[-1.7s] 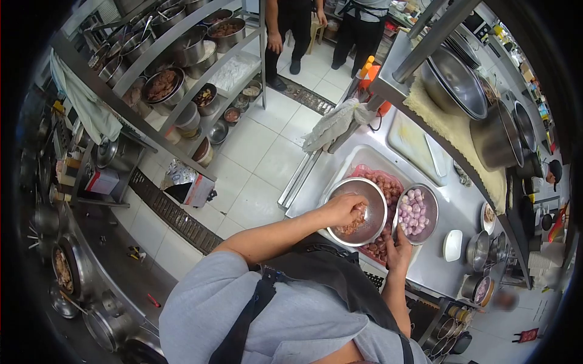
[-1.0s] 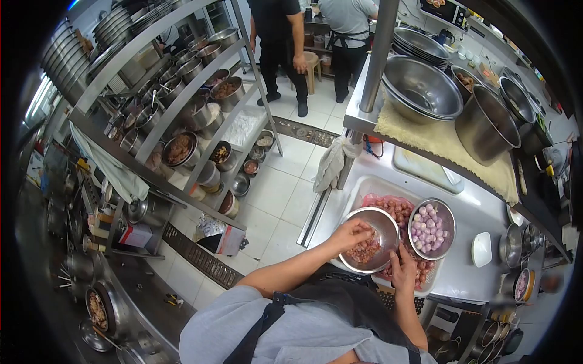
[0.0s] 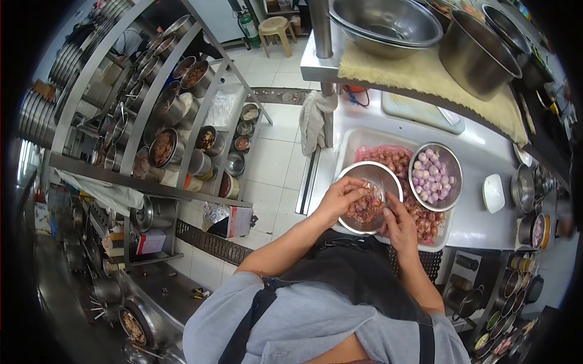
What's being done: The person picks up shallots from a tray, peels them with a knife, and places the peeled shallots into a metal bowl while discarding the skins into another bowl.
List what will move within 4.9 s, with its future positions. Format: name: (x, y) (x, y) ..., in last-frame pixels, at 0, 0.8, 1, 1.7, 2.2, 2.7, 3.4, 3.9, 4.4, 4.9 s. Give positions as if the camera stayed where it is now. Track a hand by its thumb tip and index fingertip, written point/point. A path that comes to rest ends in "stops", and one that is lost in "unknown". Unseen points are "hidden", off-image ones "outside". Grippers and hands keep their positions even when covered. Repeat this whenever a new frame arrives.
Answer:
left hand: (363, 190)/(364, 184) (370, 194)/(370, 185) (371, 193)/(370, 183) (369, 191)/(373, 178) (372, 195)/(372, 178) (371, 190)/(376, 181) (375, 201)/(377, 188) (374, 193)/(379, 180) (368, 190)/(373, 178) (371, 195)/(371, 185)

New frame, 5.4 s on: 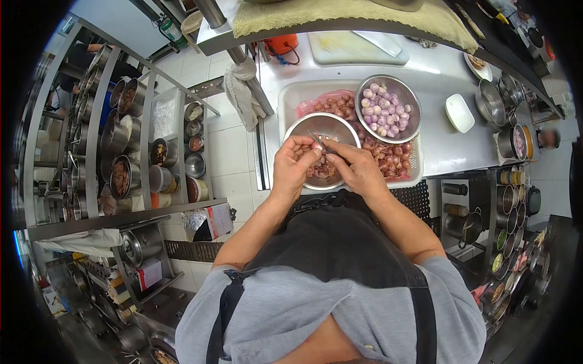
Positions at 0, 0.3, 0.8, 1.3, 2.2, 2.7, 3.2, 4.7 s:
small paring knife: (324, 147) (337, 139) (333, 143) (329, 152) (327, 144) (330, 148) (332, 143) (336, 150)
left hand: (317, 149)/(313, 137) (316, 146)/(315, 135) (310, 145)/(315, 132) (310, 145)/(314, 134) (316, 144)/(325, 141) (322, 145)/(326, 136) (322, 147)/(326, 132) (325, 154)/(329, 140)
right hand: (331, 153)/(326, 135) (343, 144)/(335, 133) (341, 153)/(333, 137) (337, 160)/(328, 145) (333, 157)/(328, 135) (336, 157)/(333, 140) (339, 156)/(333, 141) (342, 159)/(334, 146)

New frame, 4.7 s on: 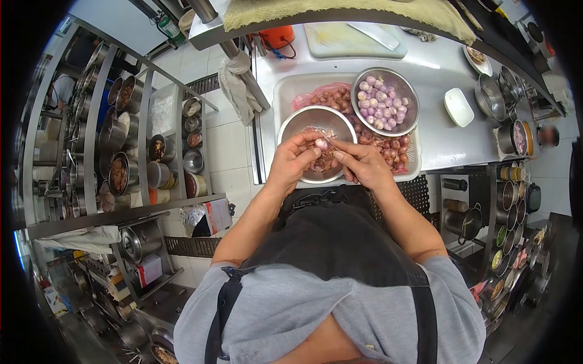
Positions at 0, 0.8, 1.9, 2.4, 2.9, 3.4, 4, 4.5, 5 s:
left hand: (319, 147)/(323, 132) (320, 147)/(317, 134) (313, 141)/(313, 134) (313, 139)/(318, 128) (316, 140)/(315, 125) stops

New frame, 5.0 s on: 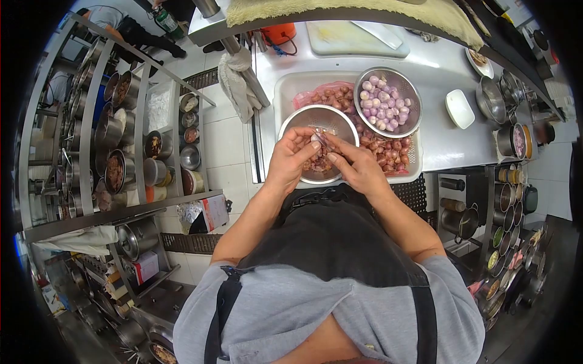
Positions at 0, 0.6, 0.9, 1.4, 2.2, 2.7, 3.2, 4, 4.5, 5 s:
small paring knife: (326, 146) (334, 134) (332, 136) (324, 144) (331, 141) (333, 136) (333, 138) (324, 147) (333, 137) (328, 143)
left hand: (317, 141)/(315, 129) (315, 140)/(320, 129) (315, 142)/(316, 128) (318, 144)/(315, 130) (311, 134)/(310, 127) (314, 137)/(316, 128) (307, 134)/(308, 125) (314, 138)/(309, 131) (306, 134)/(308, 127) (314, 137)/(318, 130)
right hand: (332, 155)/(327, 134) (339, 143)/(332, 129) (339, 149)/(336, 128) (331, 153)/(325, 134) (335, 151)/(333, 133) (339, 145)/(331, 135) (342, 148)/(337, 134) (330, 153)/(325, 133) (341, 147)/(336, 129) (334, 152)/(329, 133)

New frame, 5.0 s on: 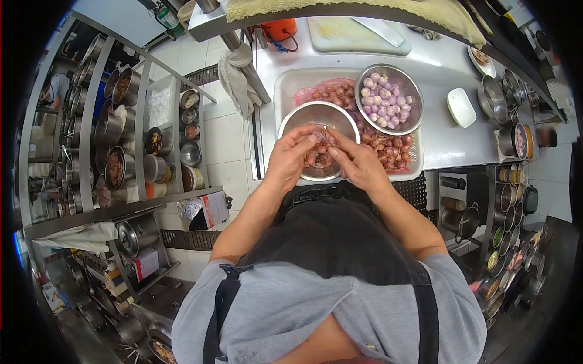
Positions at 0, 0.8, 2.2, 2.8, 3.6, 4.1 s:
small paring knife: (328, 139) (323, 137) (333, 146) (344, 147) (365, 160) (392, 173)
small purple shallot: (317, 136) (318, 137) (323, 110) (372, 83) hidden hidden
left hand: (314, 133)/(318, 127) (317, 138)/(322, 131) (328, 108)/(328, 102) (373, 81)/(368, 72) (367, 77)/(371, 72) (370, 87)/(373, 86)
right hand: (334, 149)/(330, 130) (333, 147)/(324, 132) (341, 156)/(337, 144) (350, 163)/(347, 140) (373, 175)/(374, 157) (394, 187)/(396, 172)

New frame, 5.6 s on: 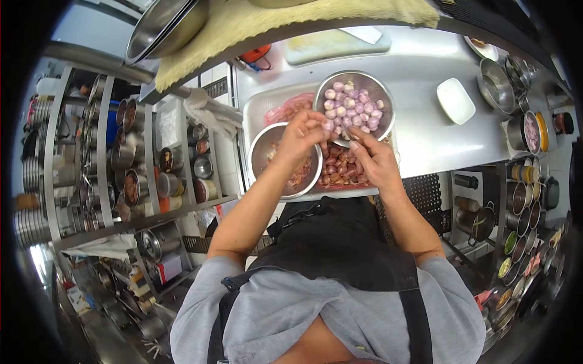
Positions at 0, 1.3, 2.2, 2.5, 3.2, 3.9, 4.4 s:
small paring knife: (349, 136) (295, 158) (311, 168) (311, 165) (283, 167) (281, 163) (284, 151)
small purple shallot: (328, 126) (260, 131) hidden hidden hidden hidden hidden
reddish-brown shallot: hidden hidden hidden (279, 106) (273, 157) (278, 162) (283, 163)
left hand: (328, 130)/(325, 117) (267, 135)/(262, 121) (284, 113)/(289, 108) (279, 110)/(281, 100) (270, 161)/(267, 149) (281, 169)/(273, 159) (280, 167)/(277, 151)
right hand: (353, 143)/(351, 130) (305, 164)/(298, 149) (321, 178)/(318, 163) (319, 174)/(317, 160) (291, 174)/(283, 154) (289, 171)/(285, 153) (295, 163)/(290, 158)

